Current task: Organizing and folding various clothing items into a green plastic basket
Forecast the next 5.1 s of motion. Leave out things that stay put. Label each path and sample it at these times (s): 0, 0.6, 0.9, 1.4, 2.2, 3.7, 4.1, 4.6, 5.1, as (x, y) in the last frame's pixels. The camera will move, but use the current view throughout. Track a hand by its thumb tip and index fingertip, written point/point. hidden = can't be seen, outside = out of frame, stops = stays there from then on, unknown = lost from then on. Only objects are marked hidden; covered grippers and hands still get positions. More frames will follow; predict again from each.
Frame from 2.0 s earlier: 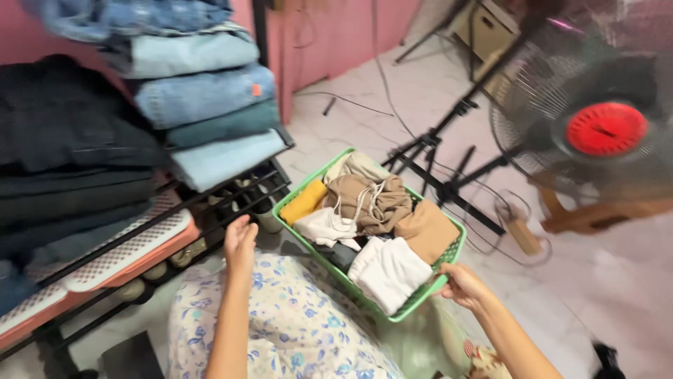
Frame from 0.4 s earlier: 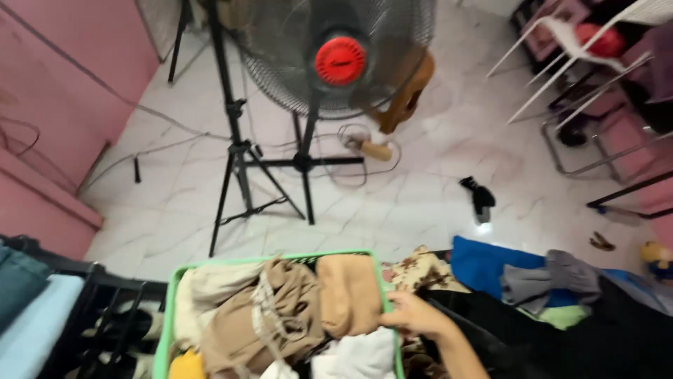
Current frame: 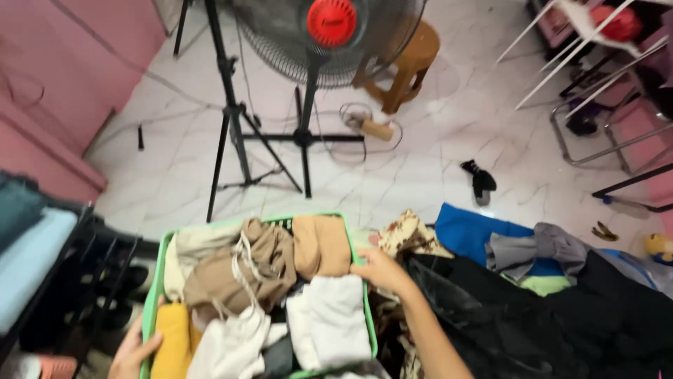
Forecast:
green plastic basket: (261, 303) (261, 300) (254, 297) (254, 297) (254, 297) (267, 274) (231, 293) (217, 295) (217, 295)
folded tan garment: (321, 245) (321, 245) (321, 245) (320, 240) (404, 222) hidden (355, 261) stops
folded white garment: (339, 318) (339, 318) (339, 318) (339, 318) (339, 318) (339, 318) (339, 318) (309, 301) (303, 297)
left hand: (159, 335)/(158, 300) (144, 310)/(143, 290) (247, 270)/(280, 273) (152, 268)/(217, 223) (243, 265)/(277, 246) (307, 241)/(298, 209) (283, 276)/(277, 242) (272, 287)/(268, 258) (282, 298)/(276, 279)
right hand: (347, 266)/(340, 261) (350, 251)/(348, 224) (290, 332)/(275, 297) (300, 279)/(310, 222) (408, 224)/(405, 217) (352, 250)/(352, 218) (313, 238)/(309, 211) (281, 284)/(278, 250) (295, 284)/(290, 255)

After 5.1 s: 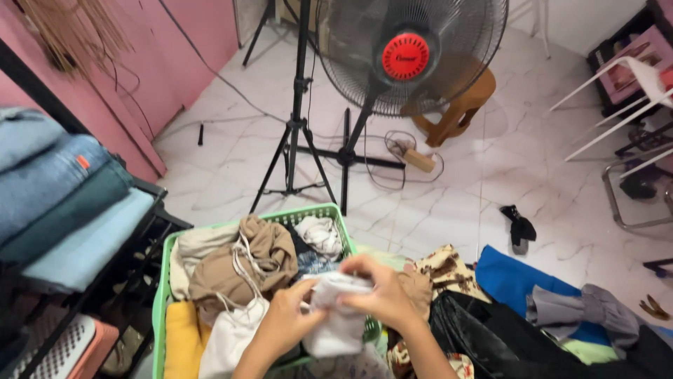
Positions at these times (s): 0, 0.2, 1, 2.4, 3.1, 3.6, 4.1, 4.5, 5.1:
folded white garment: (339, 314) (329, 291) (411, 293) (417, 279) stops
folded cream garment: (330, 332) (330, 332) (330, 332) (330, 332) (332, 317) (329, 306) (329, 306) (354, 292) (423, 292)
left hand: (325, 311)/(322, 292) (316, 283)/(314, 273) (335, 293)/(338, 265) outside/(316, 315) (327, 309)/(308, 263) (314, 281)/(313, 281) (300, 275)/(309, 289) (295, 277)/(308, 265) (301, 280)/(312, 268)
right hand: (341, 300)/(341, 271) (350, 296)/(345, 252) (419, 297)/(430, 284) (397, 356)/(398, 317) (343, 315)/(341, 292) (346, 280)/(338, 273) (355, 273)/(338, 274) (388, 263)/(367, 263) (439, 271)/(438, 275)

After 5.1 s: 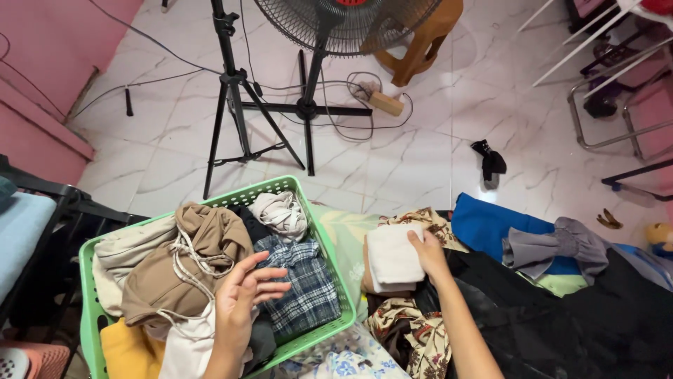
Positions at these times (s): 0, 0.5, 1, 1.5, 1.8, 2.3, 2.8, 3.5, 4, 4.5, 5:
blue plaid garment: (298, 286) (298, 286) (279, 301) (280, 304) (280, 304) (294, 288) (290, 270) (285, 287) (286, 284) (282, 286) (392, 236)
left hand: (252, 276)/(266, 256) (253, 277)/(264, 257) (251, 277)/(263, 259) (258, 277)/(266, 261) (253, 279)/(259, 262) (289, 301)/(273, 257) (280, 290)/(264, 259) (289, 311)/(281, 279) (274, 286)/(268, 271) (265, 290)/(256, 271) (272, 301)/(256, 242)
right hand: (410, 230)/(410, 233) (310, 261)/(307, 236) (289, 296)/(294, 267) (286, 305)/(286, 265) (281, 310)/(286, 271) (309, 278)/(309, 224) (315, 287)/(309, 257) (322, 288)/(311, 226) (310, 268)/(319, 228) (310, 288)/(300, 264) (418, 238)/(419, 220)

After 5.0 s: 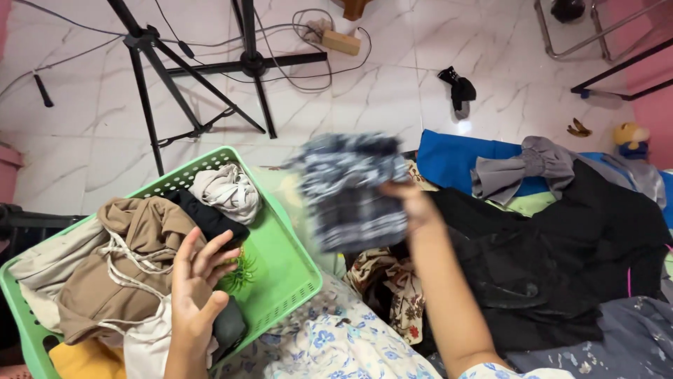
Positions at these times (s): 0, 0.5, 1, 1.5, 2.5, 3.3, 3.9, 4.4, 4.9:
blue plaid garment: (352, 193) (430, 209) stops
small dark gray garment: (228, 326) (228, 326) (228, 326) (228, 326) (231, 261) (234, 255) (259, 282) (251, 318) (245, 310)
left hand: (223, 292)/(199, 232) (242, 289)/(221, 237) (221, 268)/(201, 234) (139, 283)/(136, 273) (227, 294)/(200, 244) (202, 280)/(179, 244) (178, 310)/(200, 246) (226, 282)/(240, 255) (228, 281)/(226, 277)
right hand: (381, 189)/(379, 170) (436, 199)/(469, 185) (250, 256)/(233, 211) (246, 327)/(218, 279) (236, 269)/(228, 238) (255, 241)/(251, 210) (264, 243)/(249, 230) (227, 290)/(217, 264) (242, 256)/(233, 255)

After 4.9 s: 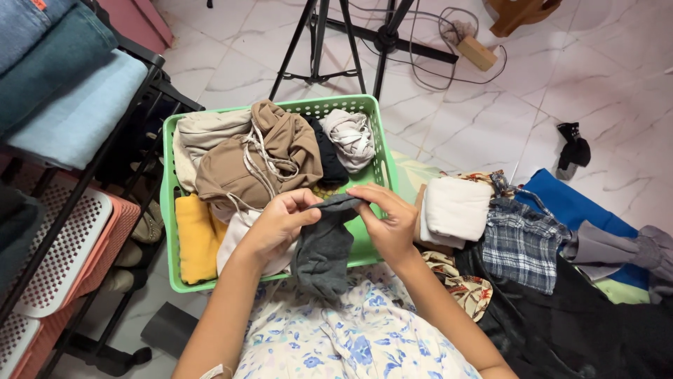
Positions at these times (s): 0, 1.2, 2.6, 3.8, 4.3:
small dark gray garment: (325, 245) (341, 196) (335, 218) (344, 223) (340, 225)
left hand: (322, 214)/(319, 211) (305, 196)/(320, 195) (332, 222)/(312, 206) (338, 254)/(336, 249) (330, 259)/(324, 257)
right hand: (351, 198)/(349, 193) (373, 161)/(370, 151) (339, 223)/(337, 215) (338, 207)/(355, 197) (343, 208)/(346, 194)

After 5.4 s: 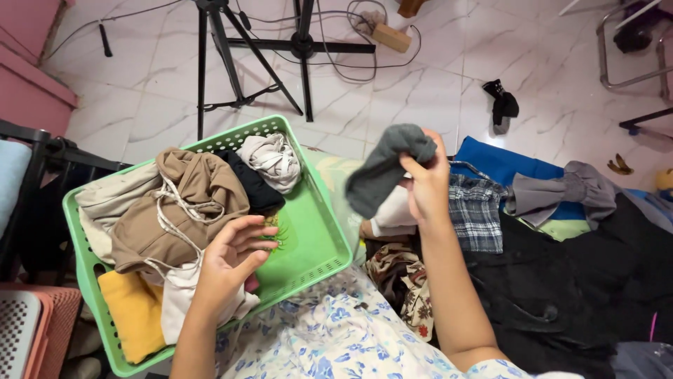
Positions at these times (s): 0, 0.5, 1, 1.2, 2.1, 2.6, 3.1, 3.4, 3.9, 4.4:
small dark gray garment: (387, 166) (331, 186) (322, 200) (316, 210) stops
bundled light gray garment: (270, 160) (270, 160) (270, 160) (270, 160) (288, 175) (284, 238) (373, 255) (369, 252) (363, 256) (363, 256)
left hand: (266, 251)/(263, 222) (236, 249)/(250, 221) (242, 253)/(255, 221) (243, 254)/(255, 222) (264, 267)/(249, 207) (270, 271)/(250, 209) (219, 251)/(229, 211) (227, 253)/(236, 215) (194, 248)/(208, 229) (183, 250)/(191, 231)
right hand: (398, 162)/(410, 137) (342, 197)/(339, 180) (321, 183)/(297, 149) (290, 195)/(256, 166) (311, 166)/(295, 148) (299, 242)/(296, 204) (372, 256)/(376, 240) (369, 255)/(381, 243) (354, 209)/(353, 195) (309, 196)/(306, 175)

